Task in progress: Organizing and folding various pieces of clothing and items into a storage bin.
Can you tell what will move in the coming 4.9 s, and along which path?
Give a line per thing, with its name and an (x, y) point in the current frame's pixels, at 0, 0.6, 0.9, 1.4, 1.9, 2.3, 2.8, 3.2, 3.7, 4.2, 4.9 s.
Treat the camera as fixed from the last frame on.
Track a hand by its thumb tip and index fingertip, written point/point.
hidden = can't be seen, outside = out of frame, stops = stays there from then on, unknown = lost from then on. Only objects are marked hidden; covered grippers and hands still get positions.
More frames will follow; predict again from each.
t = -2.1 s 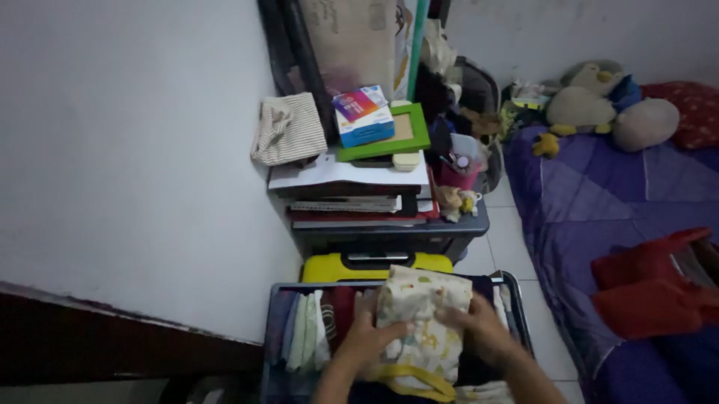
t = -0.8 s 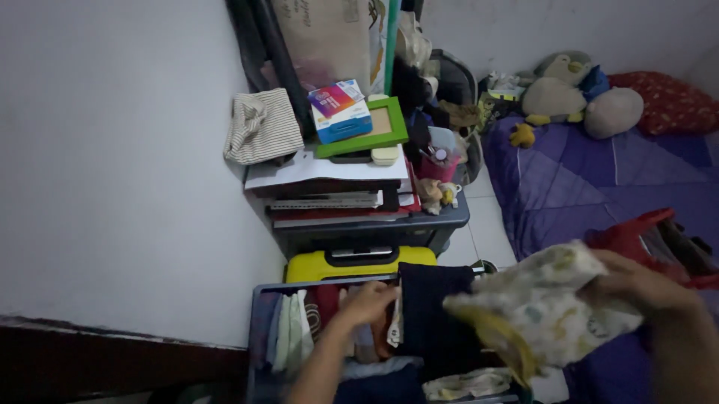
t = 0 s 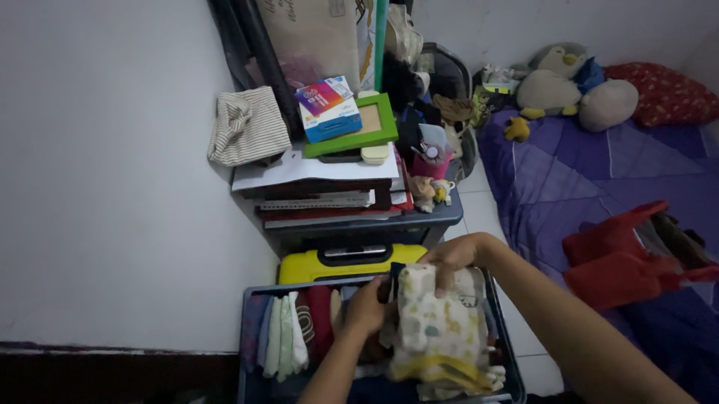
folded cream animal-print baby clothes with yellow trim: (442, 325) (437, 323) (434, 324) (434, 327) (370, 314) (406, 328) (531, 336) (505, 317) (442, 315) (426, 335) (439, 335)
folded navy garment: (395, 276) (395, 279) (397, 274) (367, 290) (344, 302) (328, 311) (318, 304) (324, 304) (304, 300) stops
left hand: (398, 300)/(386, 278) (397, 294)/(391, 284) (413, 291)/(392, 281) (415, 292)/(404, 276) (361, 278)/(361, 295) (340, 301)/(351, 302) (309, 287)/(306, 286) (327, 270)/(332, 251) (427, 257)/(429, 251) (392, 264)/(428, 263) (412, 296)/(426, 307)
right hand: (439, 296)/(415, 287) (436, 296)/(415, 278) (434, 297)/(417, 278) (434, 296)/(415, 282) (392, 294)/(391, 278) (447, 316)/(447, 313) (567, 364)/(551, 347) (542, 344)/(524, 327) (454, 326)/(450, 310) (444, 320)/(451, 305) (469, 320)/(457, 324)

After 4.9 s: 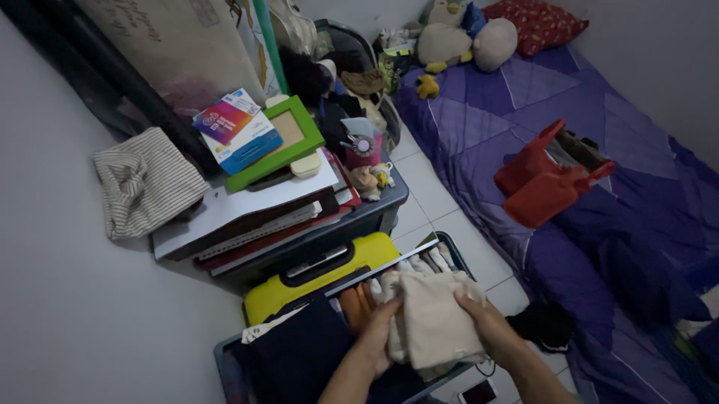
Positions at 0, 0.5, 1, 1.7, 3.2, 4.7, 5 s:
folded cream animal-print baby clothes with yellow trim: (436, 319) (456, 335) (535, 297) (486, 294) (513, 308) (498, 314) (489, 313)
left hand: (399, 293)/(414, 296) (420, 341)/(422, 309) (384, 315)/(394, 302) (383, 333)/(383, 317) (422, 296)/(422, 298) (437, 289)/(433, 285) (434, 290)/(431, 283)
right hand: (457, 293)/(447, 299) (474, 317)/(459, 323) (564, 299)/(537, 277) (508, 275)/(482, 273) (542, 288)/(507, 283) (533, 285)/(490, 279) (516, 279)/(483, 278)

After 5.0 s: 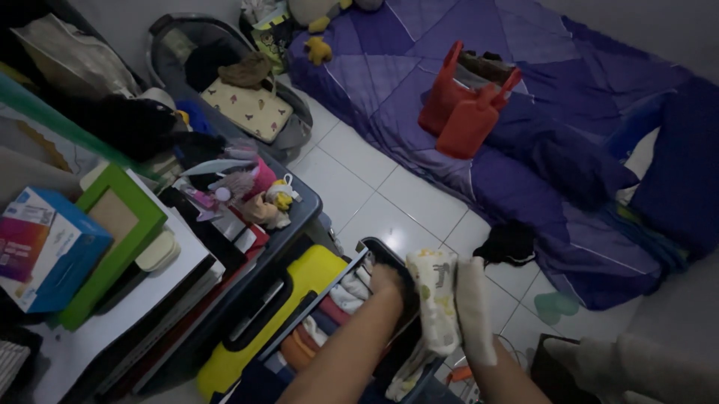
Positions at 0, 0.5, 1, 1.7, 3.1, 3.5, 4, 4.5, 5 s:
folded cream animal-print baby clothes with yellow trim: (452, 303) (436, 307) (444, 308) (421, 291) (375, 288) (376, 281) (384, 281) (370, 282) (382, 275)
left hand: (397, 283)/(393, 275) (389, 275)/(386, 264) (356, 296)/(356, 281) (337, 313)/(338, 292) (391, 297)/(384, 265) (392, 302)/(385, 263) (397, 314)/(385, 281) (400, 315)/(391, 276) (400, 324)/(379, 281)
right hand: (466, 257)/(434, 266) (459, 262)/(432, 263) (464, 275)/(447, 273) (451, 276)/(426, 266) (397, 273)/(395, 255) (387, 282)/(383, 270) (373, 260)/(378, 271) (378, 313)/(362, 266) (390, 303)/(378, 268)

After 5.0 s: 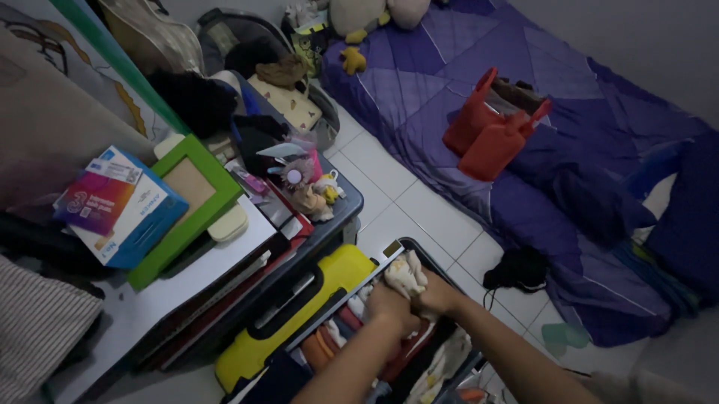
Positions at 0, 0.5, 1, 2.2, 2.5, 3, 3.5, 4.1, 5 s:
folded cream animal-print baby clothes with yellow trim: (407, 276) (400, 274) (396, 276) (405, 291) (411, 286) (395, 259) (385, 265) (406, 273) (413, 282)
left hand: (421, 325)/(402, 282) (404, 338)/(399, 284) (403, 334)/(397, 286) (404, 275)/(402, 275) (408, 267)/(404, 265) (387, 326)/(403, 298) (395, 306)/(399, 305) (385, 299)/(394, 274) (393, 288)/(389, 286)
right hand: (413, 303)/(402, 269) (407, 298)/(403, 257) (401, 295)/(406, 279) (413, 299)/(411, 279) (413, 300)/(411, 278) (399, 278)/(410, 249) (398, 268)/(404, 264) (420, 308)/(404, 257) (404, 275)/(404, 259)

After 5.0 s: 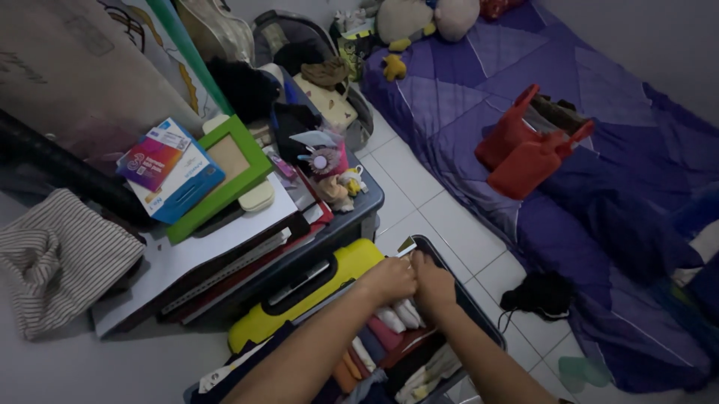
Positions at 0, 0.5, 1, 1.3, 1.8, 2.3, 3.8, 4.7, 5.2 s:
folded cream animal-print baby clothes with yellow trim: (423, 285) (426, 290) (428, 285) (428, 286) (438, 303) stops
folded navy garment: (253, 365) (253, 365) (253, 365) (253, 365) (253, 365) (271, 398) (359, 336) (356, 283) (373, 294)
folded dark blue and light blue clothes: (371, 391) (371, 391) (371, 391) (371, 391) (371, 391) (371, 391) (371, 391) (372, 380) (377, 377)
left hand: (401, 287)/(398, 284) (421, 273)/(437, 263) (422, 267)/(423, 263) (419, 262)/(420, 259) (372, 290)/(384, 267) outside outside outside (353, 401)/(353, 388)
right hand: (414, 276)/(416, 260) (427, 310)/(423, 274) (427, 298)/(437, 278) (431, 309)/(438, 288) (407, 338)/(423, 291) (297, 379)/(299, 332) (347, 298)/(342, 287) (377, 295)/(363, 273) (387, 306)/(388, 280)

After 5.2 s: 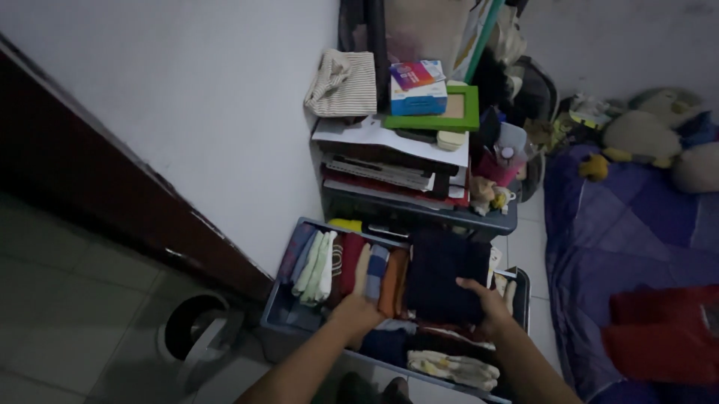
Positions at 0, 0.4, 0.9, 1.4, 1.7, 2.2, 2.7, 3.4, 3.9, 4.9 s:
folded navy garment: (447, 276) (449, 274) (453, 278) (435, 278) (422, 268) (398, 264) (387, 250) (366, 272) (371, 279) (365, 289)
folded dark blue and light blue clothes: (384, 341) (389, 332) (411, 347) (416, 330) (422, 328) (410, 324) (387, 297) (346, 303) (350, 316) (354, 328)
left hand: (370, 323)/(377, 317) (355, 342)/(368, 314) (366, 349)/(395, 326) (378, 329)/(406, 302) (388, 325)/(413, 297) (376, 325)/(399, 276) (376, 309)/(401, 253) (333, 328)/(348, 327) (331, 340)/(347, 308) (346, 361)/(355, 332)
right hand: (459, 282)/(467, 277) (460, 282)/(466, 280) (456, 264)/(444, 225) (430, 284)/(416, 253) (429, 286)/(415, 248) (423, 296)/(399, 260) (398, 332)/(397, 244) (369, 360)/(371, 273) (382, 284)/(367, 277) (356, 275)/(339, 284)

